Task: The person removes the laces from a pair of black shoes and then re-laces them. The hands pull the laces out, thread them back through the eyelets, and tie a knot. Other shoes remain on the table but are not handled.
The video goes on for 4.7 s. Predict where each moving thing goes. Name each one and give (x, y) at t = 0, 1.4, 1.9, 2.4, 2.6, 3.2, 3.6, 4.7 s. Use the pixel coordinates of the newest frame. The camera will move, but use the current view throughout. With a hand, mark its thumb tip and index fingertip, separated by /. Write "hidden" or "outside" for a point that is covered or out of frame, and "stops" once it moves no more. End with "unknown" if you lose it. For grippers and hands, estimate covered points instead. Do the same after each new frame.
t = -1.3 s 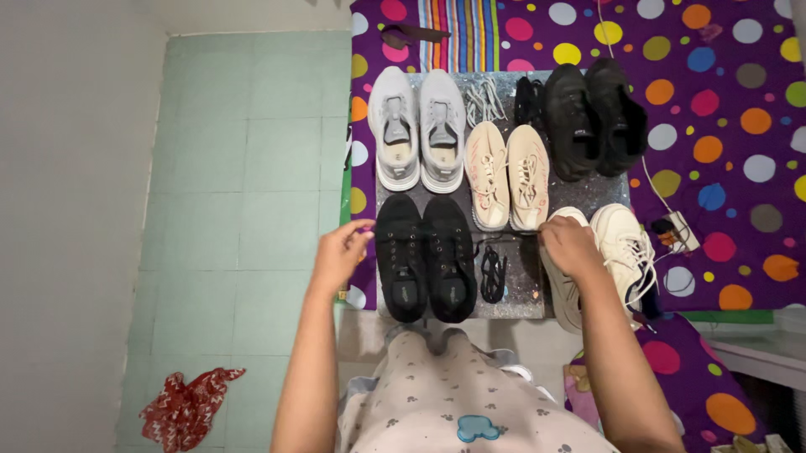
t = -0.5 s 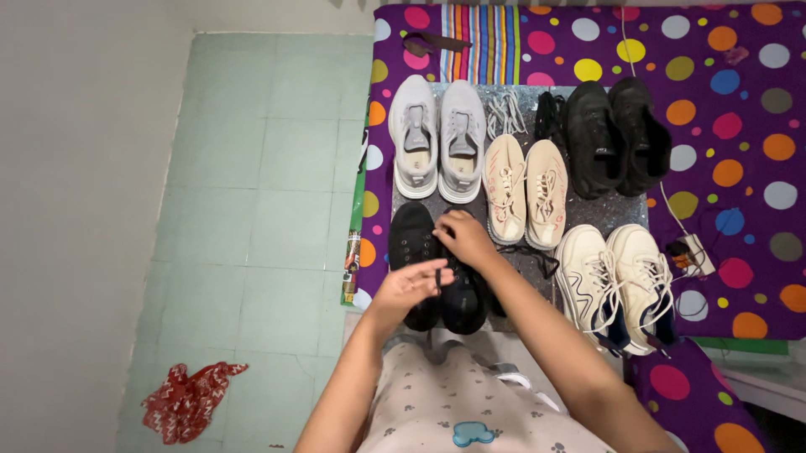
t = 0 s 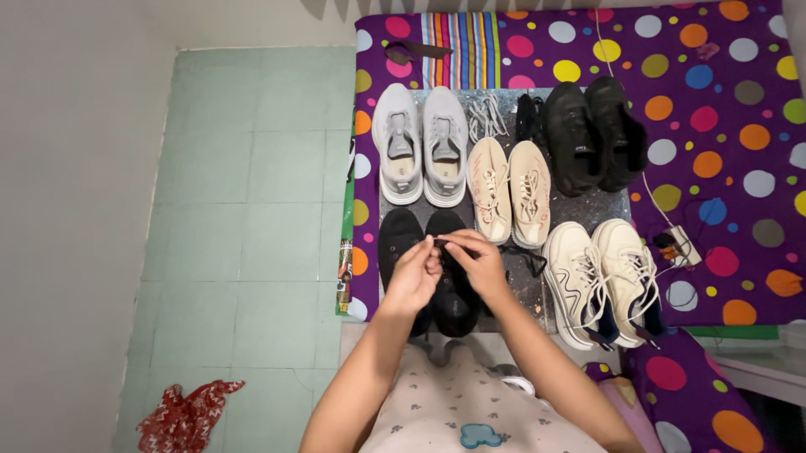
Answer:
black shoelace: (510, 252) (457, 197) (485, 131) (494, 111) (495, 107) (470, 198) (466, 214) (460, 211)
left hand: (427, 239)/(431, 244) (432, 118)/(451, 129) outside outside outside (456, 129)/(470, 138) (466, 198)/(478, 191) (453, 247)/(456, 213)
right hand: (448, 247)/(443, 238) (469, 245)/(464, 257) (460, 234)/(456, 244) (455, 237)/(454, 238) (456, 236)/(457, 238) (482, 239)/(488, 231) (477, 217)/(478, 207) (468, 239)/(466, 244)

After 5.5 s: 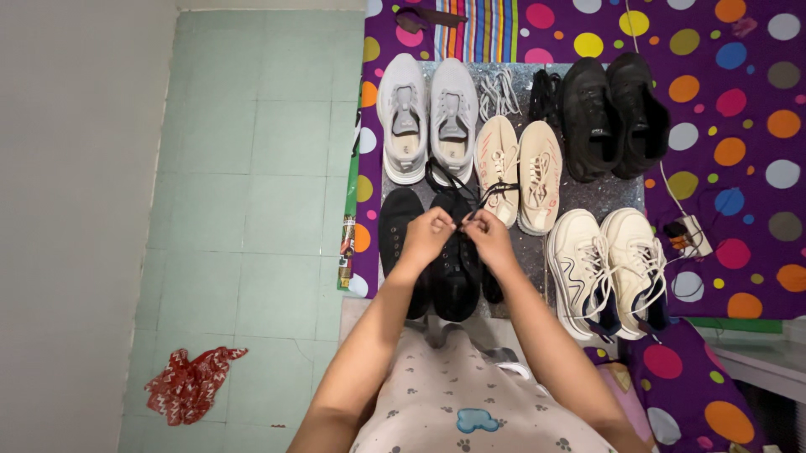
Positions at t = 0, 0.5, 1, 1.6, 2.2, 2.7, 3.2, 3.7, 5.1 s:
left hand: (451, 225)/(448, 223) (432, 223)/(430, 223) (456, 234)/(453, 233) (456, 234)/(453, 232) (452, 224)/(450, 222) (456, 239)/(434, 222) (465, 255)/(427, 207) (454, 246)/(437, 219) (437, 234)/(441, 226)
right hand: (467, 225)/(468, 225) (477, 225)/(478, 229) (471, 226)/(476, 222) (467, 233)/(473, 228) (465, 226)/(463, 223) (444, 216)/(445, 211) (441, 223)/(440, 218) (452, 242)/(461, 223) (466, 241)/(459, 230)

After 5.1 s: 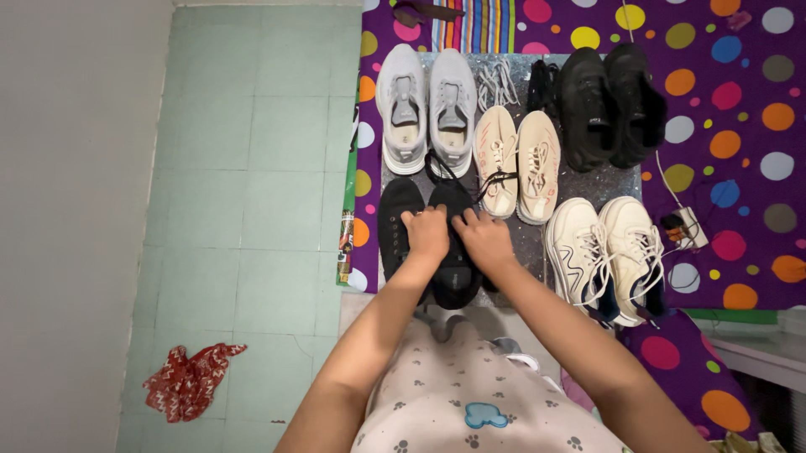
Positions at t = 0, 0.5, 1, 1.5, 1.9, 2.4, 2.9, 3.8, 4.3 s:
black shoelace: (467, 191) (468, 186) (476, 191) (478, 192) (485, 188) (478, 228) (478, 226) (473, 195) (476, 162)
left hand: (438, 226)/(441, 217) (439, 221)/(441, 215) (442, 225)/(437, 216) (445, 221)/(437, 214) (441, 222)/(431, 205) (449, 225)/(432, 199) (436, 208)/(436, 187) (458, 150)/(475, 137) (480, 109)/(483, 104)
right hand: (467, 232)/(460, 221) (459, 233)/(456, 226) (447, 227)/(448, 226) (447, 228)/(447, 228) (461, 238)/(464, 238) (480, 276)/(482, 274) (476, 282)/(474, 285) (467, 279)/(469, 281) (488, 243)/(490, 236)

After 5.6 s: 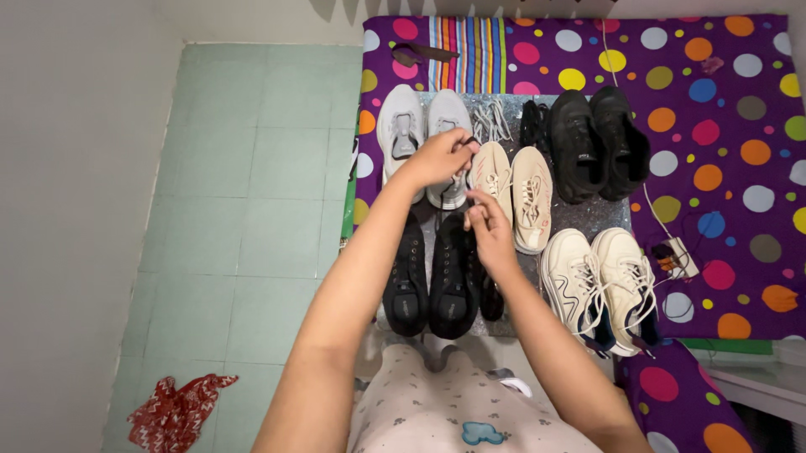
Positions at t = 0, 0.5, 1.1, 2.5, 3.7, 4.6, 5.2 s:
black shoelace: (460, 186) (465, 210) (479, 238) (502, 331) (474, 263) (454, 260) (452, 257)
left hand: (473, 150)/(467, 155) (460, 220)/(457, 222) (458, 220)/(455, 219) (448, 246)/(453, 244) (442, 243)/(442, 237) (441, 249)/(439, 247) (449, 249)/(446, 241)
right hand: (471, 209)/(464, 198) (470, 208)/(464, 193) (502, 227)/(491, 221) (558, 348)/(556, 370) (469, 248)/(474, 245) (454, 262)/(455, 263) (452, 264)/(452, 262)

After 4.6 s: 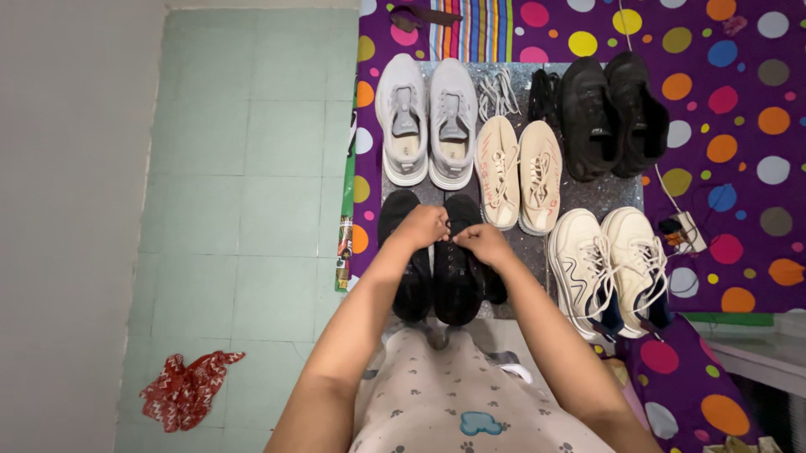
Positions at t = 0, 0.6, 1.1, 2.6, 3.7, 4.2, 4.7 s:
black shoelace: (458, 239) (456, 236) (455, 238) (470, 250) (487, 234) (514, 120) (505, 116)
left hand: (445, 228)/(443, 226) (453, 228)/(450, 220) (449, 229)/(451, 227) (458, 246)/(453, 212) (476, 251)/(482, 212) (528, 120)/(534, 117) (554, 19)/(569, 28)
right hand: (458, 241)/(459, 241) (456, 242)/(456, 240) (457, 245)/(457, 241) (474, 247)/(477, 257) (507, 232)/(491, 221) (540, 69)/(520, 62) outside

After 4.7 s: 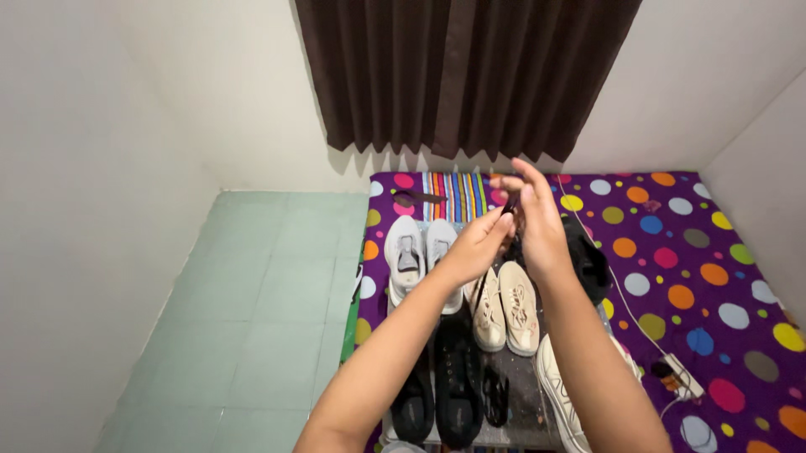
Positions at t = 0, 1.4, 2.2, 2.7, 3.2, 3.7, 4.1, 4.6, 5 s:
black shoelace: (484, 277) (482, 299) (478, 309) (533, 303) (538, 301) (529, 287) (515, 278) (510, 264) (507, 239)
left hand: (508, 218)/(519, 223) (510, 221)/(521, 229) (516, 232)/(526, 243) (524, 310)/(526, 327) (530, 310)/(535, 328) (526, 297)/(534, 314) (518, 289)/(522, 305) (518, 275)/(525, 288) (506, 248)/(515, 258)
right hand: (530, 188)/(514, 167) (481, 321)/(485, 310) (468, 355)/(465, 348) (461, 350)/(456, 333) (468, 327)/(461, 311) (462, 354)/(464, 329) (460, 355)/(458, 334) (461, 352)/(460, 347) (470, 338)/(466, 320)

